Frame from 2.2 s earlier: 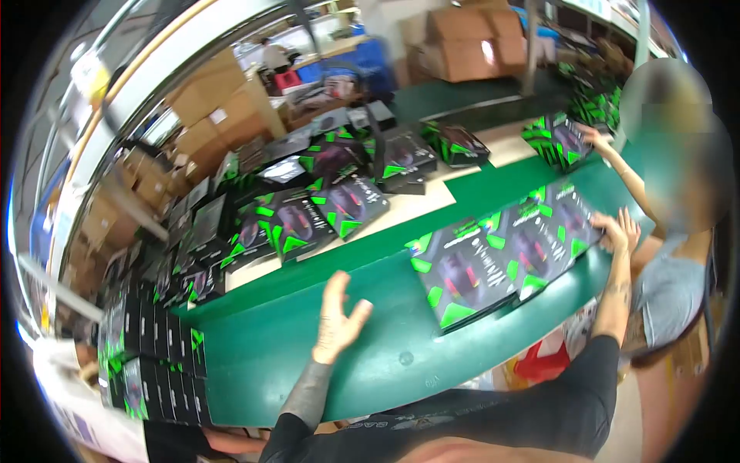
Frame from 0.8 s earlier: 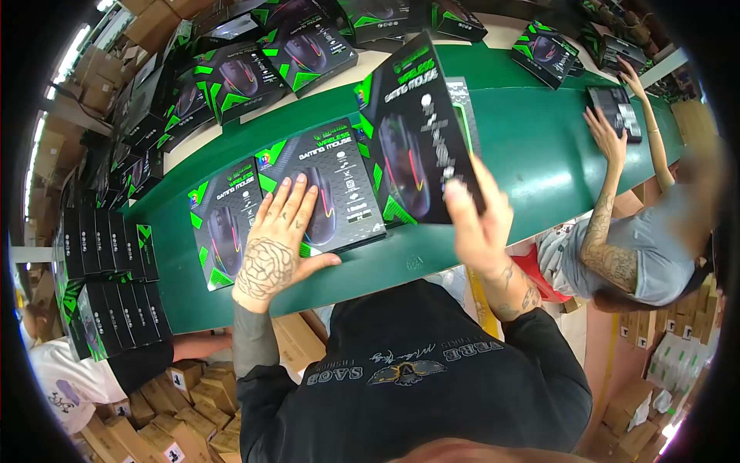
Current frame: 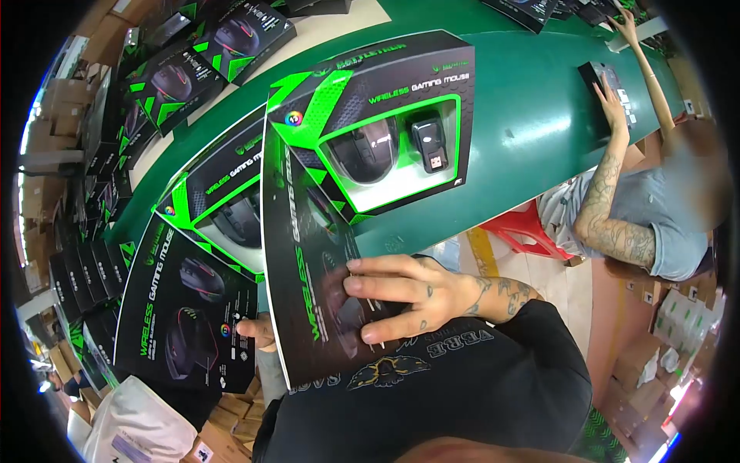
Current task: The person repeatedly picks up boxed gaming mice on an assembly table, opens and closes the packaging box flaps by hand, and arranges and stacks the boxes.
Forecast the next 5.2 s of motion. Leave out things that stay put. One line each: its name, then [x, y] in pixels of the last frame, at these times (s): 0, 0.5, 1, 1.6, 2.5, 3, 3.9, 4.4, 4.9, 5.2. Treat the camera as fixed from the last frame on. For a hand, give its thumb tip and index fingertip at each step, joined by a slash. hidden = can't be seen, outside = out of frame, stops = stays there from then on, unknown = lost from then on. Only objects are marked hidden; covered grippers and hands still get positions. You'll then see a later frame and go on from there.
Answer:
black and green gaming mouse box: [185, 236] [185, 236] [193, 229] [222, 234] [138, 64] [187, 43] hidden hidden hidden hidden
black and green gaming mouse box: [229, 203] [264, 175] [267, 172] [267, 172] outside outside hidden hidden hidden hidden
black and green gaming mouse box: [379, 130] [381, 122] [388, 107] [402, 103] outside outside hidden hidden hidden hidden
black and green gaming mouse box: hidden hidden hidden hidden [210, 225] [210, 225] [218, 223] [222, 222] [241, 235] [220, 228]
black and green gaming mouse box: hidden hidden hidden hidden [293, 180] [293, 178] [292, 198] [298, 182] stops
black and green gaming mouse box: hidden hidden hidden hidden [386, 126] [383, 128] [400, 135] [411, 119] [426, 113] [424, 117]
left hand: [260, 295]/[247, 284] [267, 281]/[232, 255] [220, 282]/[170, 247] [208, 321]/[191, 298] [114, 104]/[105, 92] [319, 244]/[279, 176] [297, 286]/[280, 268] [254, 272]/[209, 228] [225, 313]/[215, 297] [213, 305]/[185, 264]
right hand: [378, 316]/[359, 333] [450, 130]/[470, 90] [447, 109]/[440, 90] [449, 108]/[442, 89] outside [401, 113]/[431, 84] [433, 299]/[401, 269] [436, 136]/[444, 101] [438, 130]/[445, 102] [438, 135]/[448, 105]

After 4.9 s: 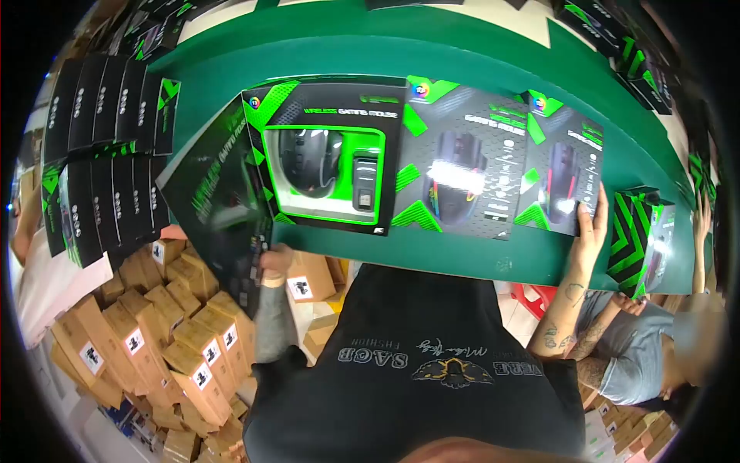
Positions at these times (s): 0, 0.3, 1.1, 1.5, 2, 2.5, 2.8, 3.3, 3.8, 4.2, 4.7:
black and green gaming mouse box: [328, 156] [338, 146] outside outside outside outside outside hidden hidden hidden hidden
black and green gaming mouse box: [461, 159] [461, 159] outside hidden hidden hidden hidden hidden hidden hidden hidden
black and green gaming mouse box: [560, 164] [553, 165] hidden outside outside outside outside hidden hidden hidden hidden
black and green gaming mouse box: hidden hidden [670, 87] [659, 76] [647, 71] stops
black and green gaming mouse box: [651, 243] [651, 243] [651, 243] [651, 243] [651, 243] [576, 210] [506, 184] [498, 175] [446, 172] [454, 173] [522, 172]
black and green gaming mouse box: hidden hidden hidden [695, 262] [649, 216] [650, 229] [596, 217] [613, 227] [628, 256] [633, 263] [608, 214]
left hand: [258, 235]/[251, 208] [280, 243]/[252, 160] unknown

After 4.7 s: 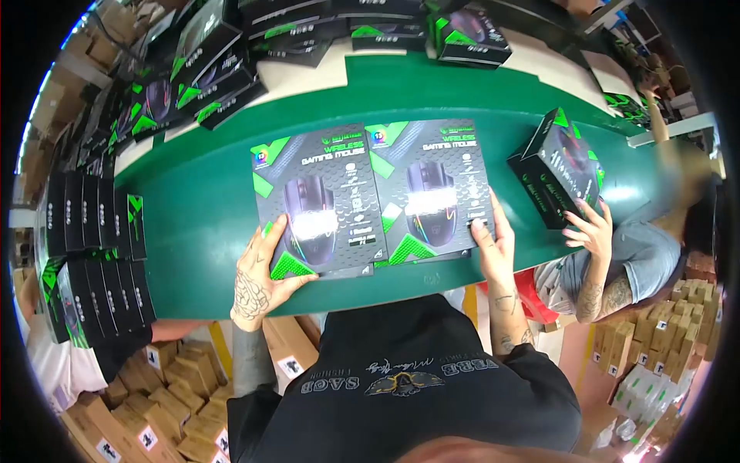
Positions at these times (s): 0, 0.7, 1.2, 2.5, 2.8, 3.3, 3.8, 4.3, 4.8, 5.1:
black and green gaming mouse box: [318, 203] outside outside outside hidden hidden hidden hidden hidden hidden
black and green gaming mouse box: [429, 191] [490, 17] [485, 23] [485, 23] hidden hidden hidden hidden hidden hidden
black and green gaming mouse box: hidden [324, 225] [326, 215] [340, 198] outside outside outside outside hidden hidden
black and green gaming mouse box: hidden [425, 210] [422, 197] [441, 188] outside [488, 7] [488, 7] [488, 7] hidden hidden
black and green gaming mouse box: hidden [574, 163] [574, 163] [574, 163] [574, 163] [574, 163] [525, 155] [403, 170] [416, 174] [413, 183]
black and green gaming mouse box: hidden [554, 195] [554, 195] [554, 195] [554, 195] [554, 195] [513, 205] [458, 192] [483, 177] [498, 184]
left hand: [313, 279]/[279, 216] [381, 61]/[371, 6] [332, 279]/[280, 221] [325, 247]/[281, 201] outside [370, 104]/[363, 66] [451, 241]/[431, 181] [380, 247]/[350, 194] [413, 239]/[416, 181] [424, 239]/[423, 188]
right hand: [473, 221]/[486, 185] [520, 40]/[534, 37] [459, 205]/[479, 172] [473, 220]/[490, 185] [539, 26]/[559, 13] [581, 123]/[587, 118] [553, 156]/[554, 146] [476, 198]/[476, 165] [524, 172]/[525, 152] [541, 180]/[542, 164]

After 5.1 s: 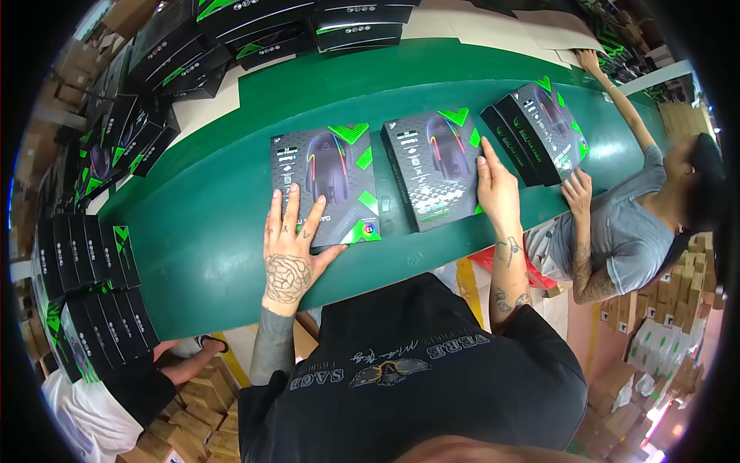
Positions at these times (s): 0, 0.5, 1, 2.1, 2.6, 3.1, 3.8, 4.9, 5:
black and green gaming mouse box: [325, 188] [302, 207] [304, 200] [310, 198] [305, 189] outside outside outside hidden
black and green gaming mouse box: [435, 168] [399, 186] [404, 186] [397, 183] [454, 168] [549, 20] [549, 20] [549, 20] hidden
black and green gaming mouse box: [546, 127] [546, 127] [546, 127] [546, 127] [546, 127] [546, 127] [365, 225] [311, 216] [318, 209]
black and green gaming mouse box: hidden hidden [572, 109] [572, 109] [572, 109] [572, 109] [461, 165] [422, 168] [422, 163]
left hand: [340, 247]/[323, 197] [317, 265]/[273, 227] [372, 245]/[340, 210] [278, 250]/[243, 227] [286, 272]/[264, 208] [464, 4]/outside [337, 247]/[290, 203] [358, 298]/[232, 286] [379, 274]/[328, 254]
right hand: [481, 159]/[484, 139] [414, 174]/[430, 130] [475, 112]/[453, 106] [436, 193]/[442, 163] [513, 235]/[524, 155] [609, 53]/[600, 60] [500, 163]/[508, 143] [511, 83]/[475, 71] [504, 76]/[471, 69]

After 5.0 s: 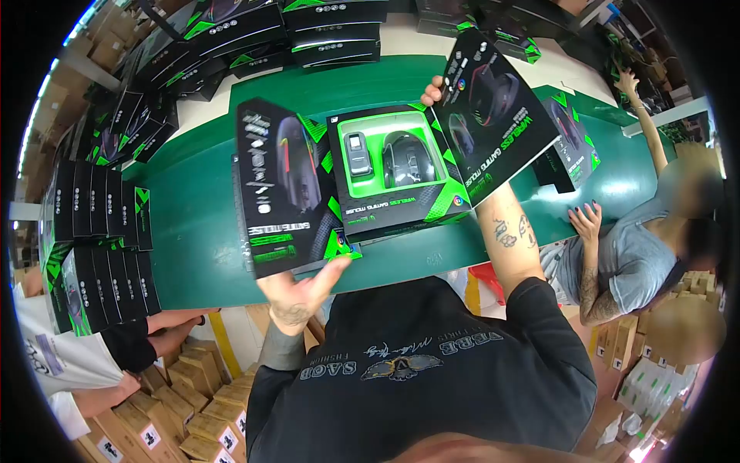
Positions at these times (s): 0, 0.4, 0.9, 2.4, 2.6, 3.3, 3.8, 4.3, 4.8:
black and green gaming mouse box: [291, 191] [284, 208] [279, 213] [279, 213] hidden hidden hidden hidden hidden
black and green gaming mouse box: [393, 164] [423, 165] [410, 170] hidden hidden hidden hidden hidden hidden
black and green gaming mouse box: [493, 188] [493, 188] [493, 188] [297, 215] [297, 215] [293, 209] [280, 212] [296, 202] [292, 212]
black and green gaming mouse box: hidden hidden hidden [382, 186] [382, 185] [387, 175] [389, 176] [410, 205] hidden
left hand: [340, 252]/[290, 222] [363, 234]/[327, 187] [239, 254]/[214, 229] [307, 278]/[261, 217] [303, 274]/[259, 222] [338, 237]/[318, 208] [319, 271]/[282, 225] [352, 265]/[339, 211] [341, 269]/[319, 210]
right hand: [471, 85]/[440, 80] [472, 83]/[437, 82] [451, 181]/[455, 147] [384, 130]/[384, 119] [429, 103]/[415, 103] [426, 87]/[402, 85] [408, 138]/[414, 116] [407, 195]/[419, 153] [417, 193]/[421, 162]

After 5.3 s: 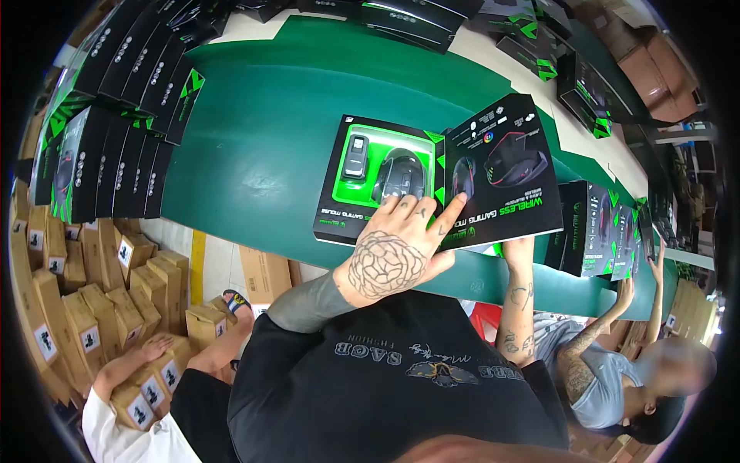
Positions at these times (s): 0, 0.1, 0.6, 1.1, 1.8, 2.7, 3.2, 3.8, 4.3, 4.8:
black and green gaming mouse box: [382, 182] [382, 180] [390, 183] [542, 74] hidden hidden hidden hidden hidden hidden
black and green gaming mouse box: hidden hidden [475, 198] [615, 147] hidden hidden hidden hidden hidden hidden
black and green gaming mouse box: [592, 228] [592, 228] [592, 228] [592, 228] [509, 192] [369, 175] [409, 184] stops
black and green gaming mouse box: [626, 235] [626, 235] [626, 235] [626, 235] [577, 225] [479, 200] [437, 202] [447, 205] [443, 197] [438, 188]
black and green gaming mouse box: hidden hidden hidden [669, 272] [611, 251] [564, 245] [551, 249] [543, 240] [543, 245] [539, 244]
left hand: [445, 255]/[465, 194] [440, 256]/[464, 198] [344, 203]/[297, 158] [500, 91]/[475, 28] [491, 174]/[481, 143] [313, 199]/[310, 145] [468, 297]/[495, 218] [530, 302]/[548, 243] [454, 295]/[471, 289] [485, 322]/[521, 279]
right hand: [498, 220]/[509, 199] [499, 218]/[516, 194] [493, 217]/[523, 187] [628, 172]/[644, 150] [632, 252]/[633, 245] [578, 243]/[566, 229] [574, 210]/[572, 195] [609, 240]/[579, 209] [567, 278]/[588, 246] [569, 271]/[583, 243]

